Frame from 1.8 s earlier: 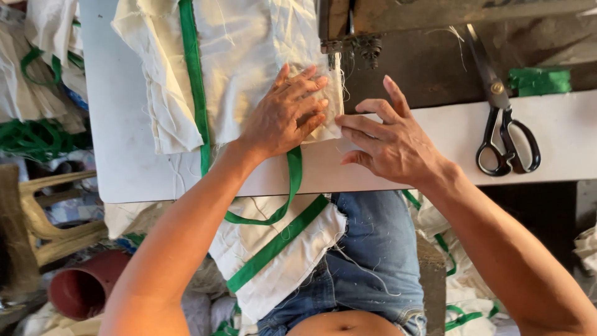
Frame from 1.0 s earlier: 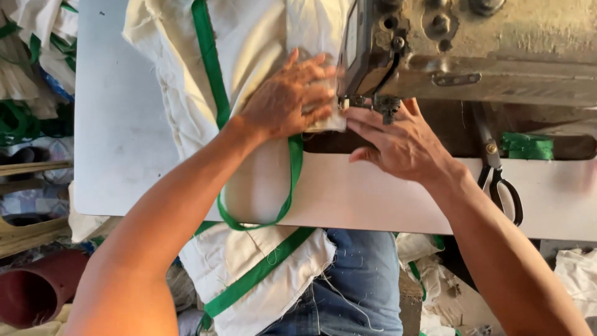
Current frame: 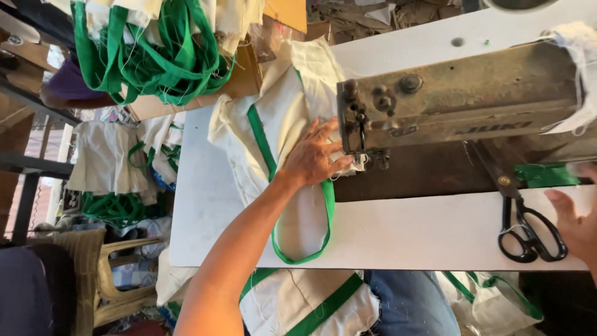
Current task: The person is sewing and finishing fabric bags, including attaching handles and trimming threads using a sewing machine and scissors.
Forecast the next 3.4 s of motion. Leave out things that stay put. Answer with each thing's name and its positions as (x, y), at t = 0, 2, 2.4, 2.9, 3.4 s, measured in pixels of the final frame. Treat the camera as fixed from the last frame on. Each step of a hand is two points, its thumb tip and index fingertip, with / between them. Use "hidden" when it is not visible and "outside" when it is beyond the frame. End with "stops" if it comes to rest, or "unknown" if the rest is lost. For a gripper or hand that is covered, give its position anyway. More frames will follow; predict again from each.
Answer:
cream bag piece with pocket lining and green handle: (275, 121) (249, 161) (243, 214) (238, 208) (237, 211)
left hand: (350, 159)/(341, 148) (331, 196)/(323, 166) (320, 253)/(315, 248) (307, 253)/(306, 253) (272, 261)/(279, 258)

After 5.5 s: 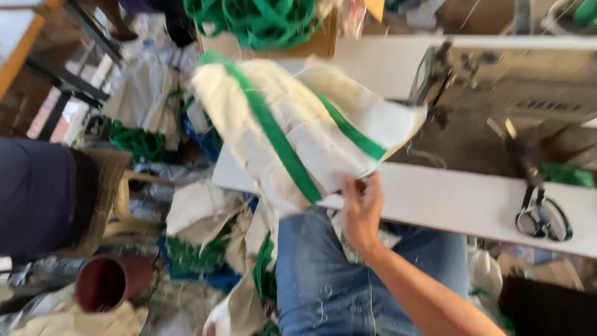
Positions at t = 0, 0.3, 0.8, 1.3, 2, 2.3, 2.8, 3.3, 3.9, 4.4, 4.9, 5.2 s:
cream bag piece with pocket lining and green handle: (238, 308) (232, 309) (218, 304) (166, 287) (115, 244) (224, 165) (303, 159) (299, 169) (325, 179) (336, 177) (340, 173) (333, 175)
cream bag panel with green handle: (308, 131) (315, 132) (296, 147) (378, 132) stops
left hand: (220, 316)/(217, 328) (208, 307)/(205, 318) (189, 311)/(185, 325) (167, 303)/(179, 292) outside (253, 59)/(253, 54) (371, 123)/(355, 98) (365, 203)/(362, 157) (422, 243)/(410, 202) (405, 171)/(419, 162) (434, 208)/(417, 195) (429, 222)/(436, 203)
right hand: (350, 173)/(352, 168) (319, 204)/(316, 194) (286, 162)/(298, 124) (209, 298)/(212, 284) (221, 276)/(210, 257) (293, 209)/(287, 215) (335, 265)/(342, 257) (383, 217)/(397, 176) (434, 197)/(444, 193) (438, 201)/(439, 195) (454, 194)/(461, 189) (529, 229)/(548, 207)

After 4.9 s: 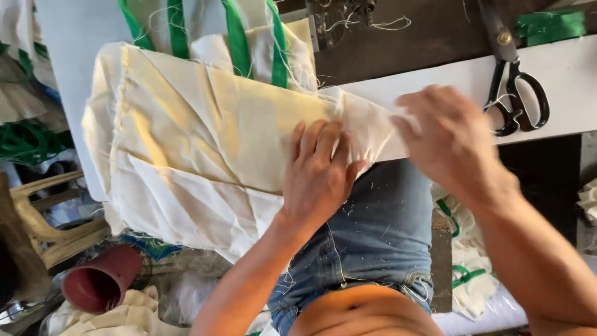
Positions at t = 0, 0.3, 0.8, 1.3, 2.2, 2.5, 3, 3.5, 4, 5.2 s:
cream bag piece with pocket lining and green handle: (224, 149) (224, 145) (217, 145) (214, 144) (205, 146) (209, 146) (206, 146) (203, 145) (202, 146) (221, 162)
black-handled scissors: (506, 50) (503, 51) (500, 175) (483, 189) (457, 169) (457, 168) (442, 158) (423, 144) (420, 143) hidden
left hand: (366, 158)/(344, 136) (369, 159)/(371, 137) (366, 146)/(377, 127) (375, 151)/(365, 146) (363, 140)/(362, 141) (364, 140)/(363, 139) (364, 142)/(363, 139) (363, 141)/(361, 139) (364, 143)/(364, 139) (441, 217)/(448, 212)
right hand: (393, 115)/(401, 102) (490, 124)/(514, 86) (538, 195)/(507, 168) (510, 249)/(486, 182) (481, 214)/(467, 160) (479, 224)/(463, 161) (460, 207)/(449, 156) (447, 196)/(435, 146) (446, 196)/(432, 150) unknown

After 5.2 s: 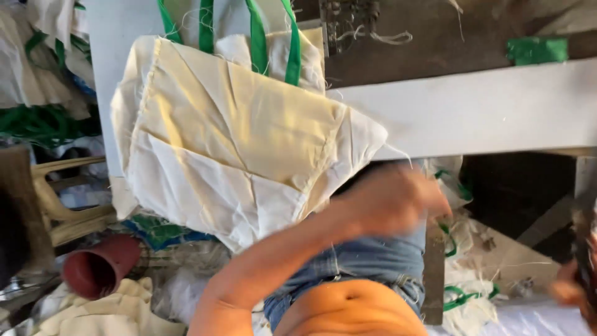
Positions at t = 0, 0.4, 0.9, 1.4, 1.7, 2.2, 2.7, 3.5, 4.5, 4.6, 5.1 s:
cream bag piece with pocket lining and green handle: (238, 145) (228, 155) (208, 166) (198, 188) (197, 186) (192, 187) (191, 180) (198, 152) (187, 188) (185, 182) (192, 178)
cream bag panel with green handle: (275, 56) (275, 56) (228, 71) (199, 96) (189, 99) (187, 100) (176, 92) (269, 132) (269, 132) (204, 140) (275, 94)
black-handled scissors: hidden (487, 89) (485, 75) stops
left hand: (434, 209)/(441, 206) (369, 145)/(361, 144) (286, 92)/(283, 96) (244, 114)/(241, 115) (243, 112)/(240, 116) (239, 112)/(240, 116) (243, 107)/(239, 113) (186, 17)/(172, 11) (127, 116)/(117, 114) (149, 111)/(102, 110) (96, 111)/(104, 124)

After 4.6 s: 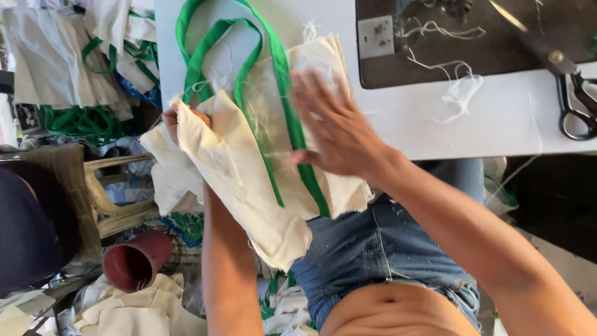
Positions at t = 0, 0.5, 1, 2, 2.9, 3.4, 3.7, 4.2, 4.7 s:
cream bag piece with pocket lining and green handle: (238, 177) (249, 172) (273, 139) (282, 142) (286, 153) (287, 156) (294, 152) (291, 147) (299, 137)
cream bag panel with green handle: (285, 131) (359, 85) (359, 85) (359, 85) (260, 61) (256, 56) (254, 54) (282, 54) (296, 50)
left hand: (218, 106)/(182, 104) (180, 104)/(183, 117) (327, 15)/(322, 24) (335, 35)/(325, 42) (342, 60)/(341, 59) (347, 54)/(346, 57) (351, 58)/(350, 40) (396, 55)/(389, 57) (398, 46)/(400, 53)
right hand: (298, 163)/(305, 89) (394, 180)/(412, 147) (349, 201)/(367, 214) (380, 183)/(379, 177) (357, 70)/(360, 52) (358, 68)/(359, 51) (358, 73)/(367, 49) (404, 63)/(417, 52) (429, 36)/(448, 34)

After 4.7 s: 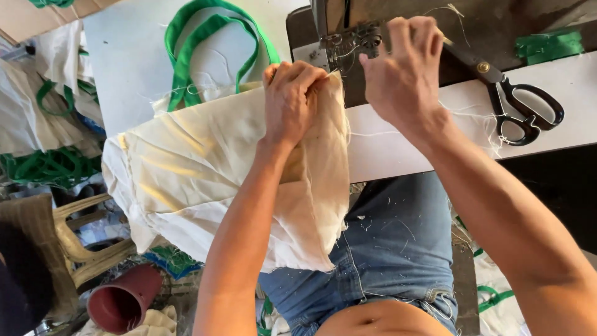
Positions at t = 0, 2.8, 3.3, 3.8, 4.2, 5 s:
cream bag piece with pocket lining and green handle: (238, 177) (248, 160) (247, 160) (243, 162) (246, 158) (235, 166)
cream bag panel with green handle: (219, 93) (224, 87) (227, 84) (222, 88) (231, 75) (221, 88)
black-handled scissors: (491, 75) (491, 75) (491, 75) (491, 75) (514, 25) (510, 65)
left hand: (323, 76)/(327, 82) (344, 99)/(335, 73) (344, 102)/(336, 78) (344, 101)/(336, 77) (350, 109)/(334, 74) (335, 125)/(321, 80)

